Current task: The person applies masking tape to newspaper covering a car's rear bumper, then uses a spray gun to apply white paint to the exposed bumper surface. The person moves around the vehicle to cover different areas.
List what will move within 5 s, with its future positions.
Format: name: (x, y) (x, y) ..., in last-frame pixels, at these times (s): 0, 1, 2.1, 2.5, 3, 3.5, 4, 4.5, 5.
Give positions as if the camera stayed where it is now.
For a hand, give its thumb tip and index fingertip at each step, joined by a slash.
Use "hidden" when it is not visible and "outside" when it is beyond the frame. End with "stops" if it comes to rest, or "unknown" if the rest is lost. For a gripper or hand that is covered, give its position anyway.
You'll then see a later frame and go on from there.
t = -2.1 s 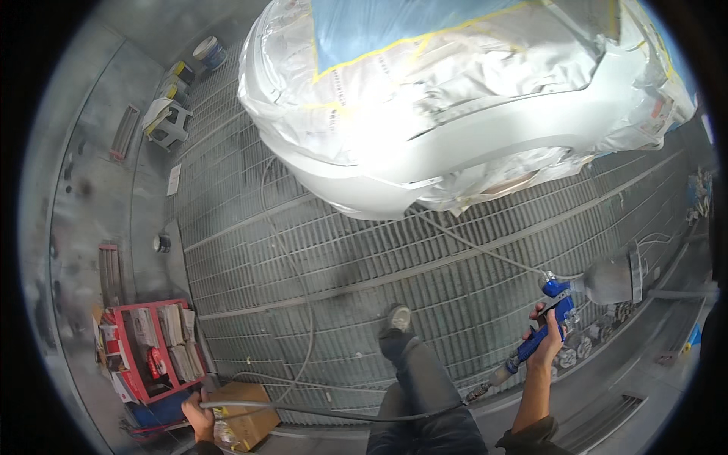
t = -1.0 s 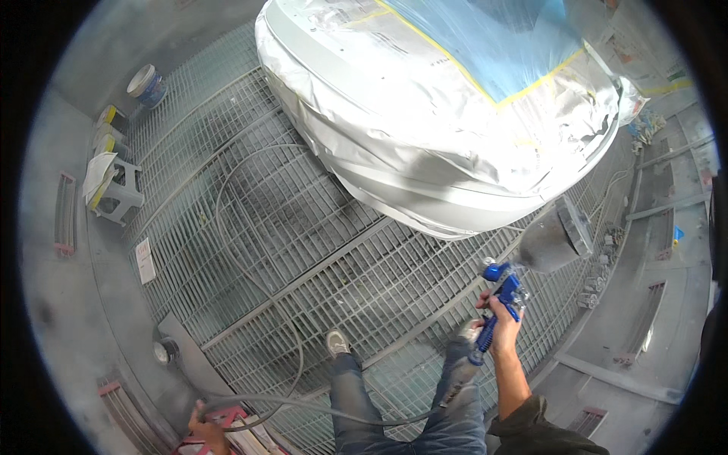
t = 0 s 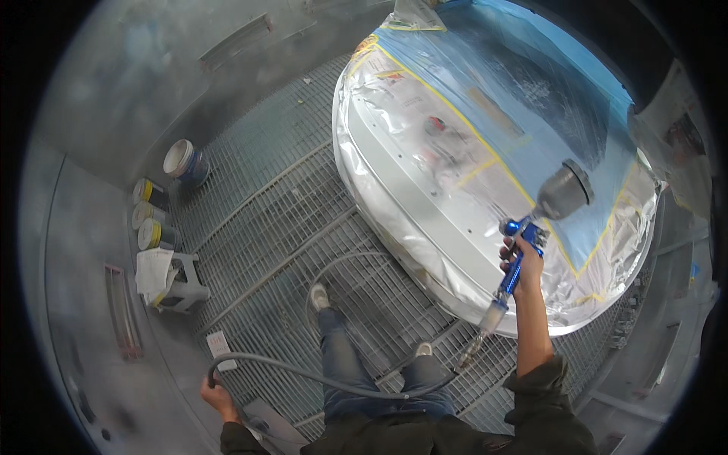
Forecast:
blue spray gun with gray paint cup: (528, 231) (380, 81) (491, 210) (553, 282) (568, 339) (496, 301) (386, 188) (337, 110) (337, 162)
gray air hose: (330, 382) (266, 268) (276, 372) (308, 395) (341, 377) (279, 338) (228, 246) (224, 200) (225, 231)
left hand: (210, 373)/(215, 382) (173, 251)/(172, 261) (207, 273)/(217, 268) (227, 287)/(238, 283) (252, 299)/(253, 298) (219, 255)/(223, 254) (180, 202)/(180, 208) (172, 205)/(171, 212) (177, 204)/(177, 208)
right hand: (518, 237)/(512, 235) (373, 82)/(371, 87) (483, 216)/(481, 223) (544, 286)/(541, 291) (554, 344)/(555, 343) (476, 309)/(489, 303) (366, 191)/(369, 193) (324, 114)/(328, 115) (322, 162)/(333, 163)

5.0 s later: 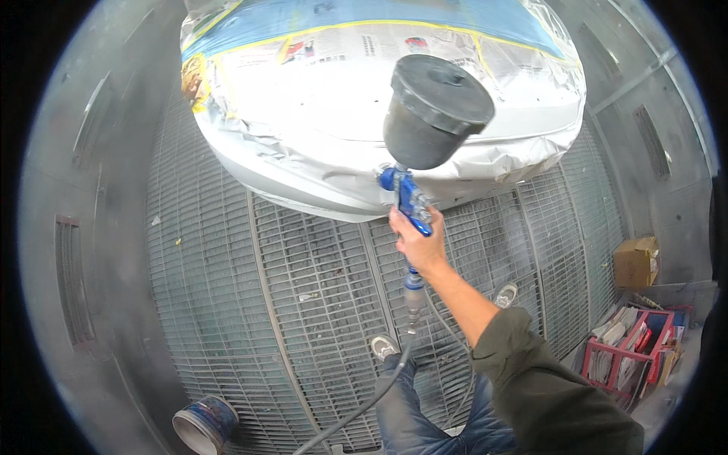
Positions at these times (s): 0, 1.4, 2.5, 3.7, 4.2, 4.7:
blue spray gun with gray paint cup: (405, 185) (611, 148) (630, 143) (694, 221) (699, 191) (674, 140)
gray air hose: (358, 411) (558, 331) (576, 312) (657, 331) (694, 258) (608, 286)
left hand: outside (517, 368)/(509, 377) (499, 369)/(503, 387) (669, 282)/(665, 280) (638, 308)/(629, 304) (593, 320)/(595, 329)
right hand: (391, 212)/(394, 196) (612, 160)/(608, 155) (629, 156)/(624, 149) (696, 235)/(684, 223) (699, 196)/(692, 188) (675, 146)/(671, 145)

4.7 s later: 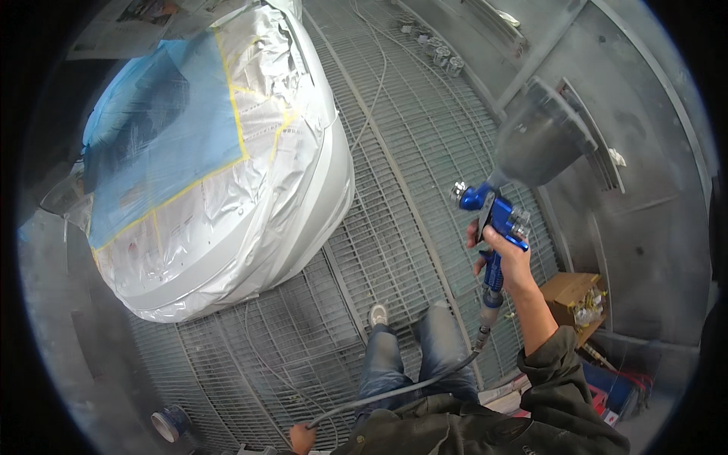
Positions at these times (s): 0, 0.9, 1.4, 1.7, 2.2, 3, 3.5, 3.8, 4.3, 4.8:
blue spray gun with gray paint cup: (494, 204) (381, 130) (371, 95) (382, 141) (379, 122) (379, 154) (382, 169) (379, 154) (378, 212) (333, 266)
gray air hose: (398, 391) (443, 282) (409, 227) (425, 264) (396, 236) (397, 240) (403, 246) (389, 244) (382, 292) (360, 344)
left hand: (315, 425)/(312, 434) (428, 357)/(418, 361) (429, 289)/(419, 297) (414, 317)/(406, 324) (389, 292)/(388, 296) (392, 277)/(389, 281) (393, 281)/(391, 283) (387, 286)/(384, 290) (365, 330)/(367, 333) (359, 383)/(363, 388)
right hand: (486, 228)/(476, 221) (388, 137)/(389, 143) (372, 108)/(376, 110) (389, 149)/(385, 150) (382, 134)/(384, 136) (384, 165)/(382, 162) (384, 177)/(387, 179) (379, 164)/(380, 166) (378, 221)/(381, 224) (335, 276)/(338, 277)

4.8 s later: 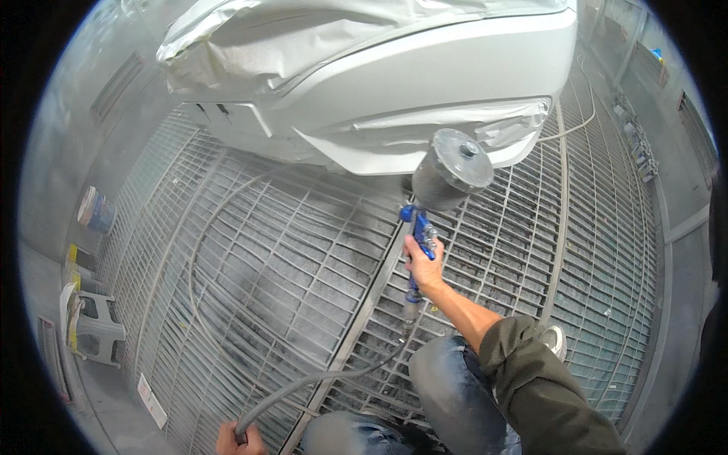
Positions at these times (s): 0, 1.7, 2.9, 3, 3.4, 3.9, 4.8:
blue spray gun with gray paint cup: (419, 220) (564, 168) (477, 81) (552, 72) (636, 19) (532, 6) (213, 97)
gray air hose: (324, 375) (426, 324) (400, 362) (443, 361) (586, 297) (420, 428) outside
left hand: (244, 426)/(242, 437) (314, 381)/(306, 379) (244, 396)/(242, 397) (276, 391)/(271, 395) (422, 447)/outside outside outside
right hand: (406, 236)/(408, 244) (550, 180)/(545, 188) (484, 122)/(485, 102) (559, 107)/(555, 104) (640, 39)/(633, 32) (553, 26)/(545, 18) (174, 136)/(203, 129)

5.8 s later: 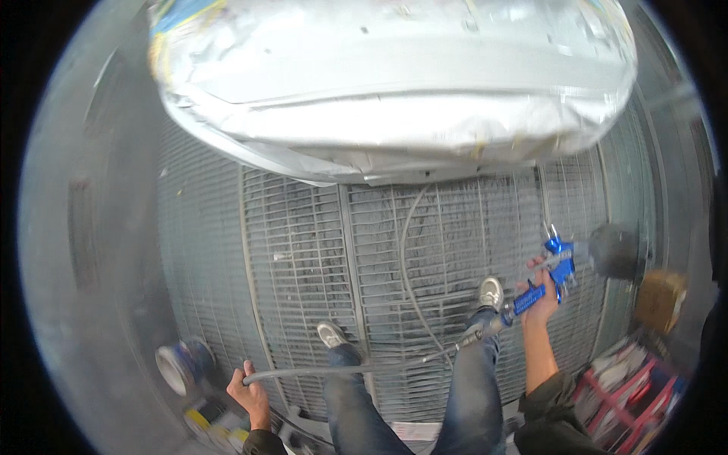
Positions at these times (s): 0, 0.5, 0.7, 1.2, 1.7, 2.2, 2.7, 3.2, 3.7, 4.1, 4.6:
blue spray gun with gray paint cup: (561, 262) (390, 236) (364, 217) (380, 227) (492, 213) (534, 203) (518, 219) (388, 218) (473, 218) (578, 205) (536, 230)
gray air hose: (358, 369) (301, 335) (297, 329) (312, 311) (368, 268) (392, 263) (408, 304) (355, 330) (375, 334) (426, 320) (343, 333)
left hand: (246, 363)/(246, 384) (244, 309)/(246, 320) (232, 323)/(236, 334) (261, 313)/(252, 328) (290, 300)/(289, 308) (316, 296)/(316, 300) (346, 308)/(341, 310) (305, 315)/(297, 330) (318, 305)/(306, 320) (354, 300)/(343, 312) (306, 292)/(295, 304)
right hand: (542, 270)/(541, 257) (381, 249)/(378, 239) (355, 233)/(350, 228) (370, 239)/(368, 237) (474, 217)/(472, 214) (523, 202)/(521, 198) (508, 232)/(518, 218) (393, 240)/(391, 222) (464, 239)/(462, 235) (565, 217)/(564, 216) (525, 250)/(531, 229)

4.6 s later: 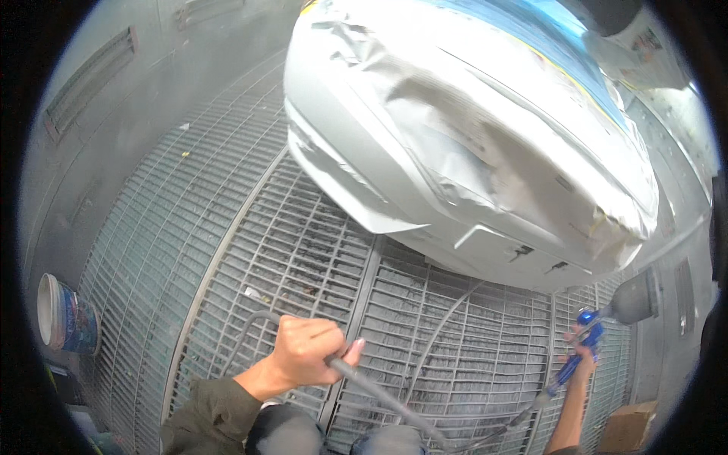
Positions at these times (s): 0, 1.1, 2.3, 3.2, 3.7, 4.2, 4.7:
blue spray gun with gray paint cup: (594, 326) (442, 197) (293, 44) (372, 189) (269, 113) (410, 264) (285, 206)
gray air hose: (415, 421) (84, 109) (104, 133) (143, 147) (125, 136) (190, 194) (174, 191)
left hand: (361, 343)/(331, 355) (96, 85)/(82, 82) (141, 52)/(127, 56) (149, 72)/(133, 74) (153, 65)/(139, 68) (178, 108)/(162, 109) (180, 123)/(167, 128)
right hand: (583, 346)/(586, 329) (392, 216)/(404, 216) (257, 55)/(270, 57) (328, 194)/(348, 194) (237, 125)/(243, 122) (374, 267)/(379, 265) (264, 210)/(268, 207)

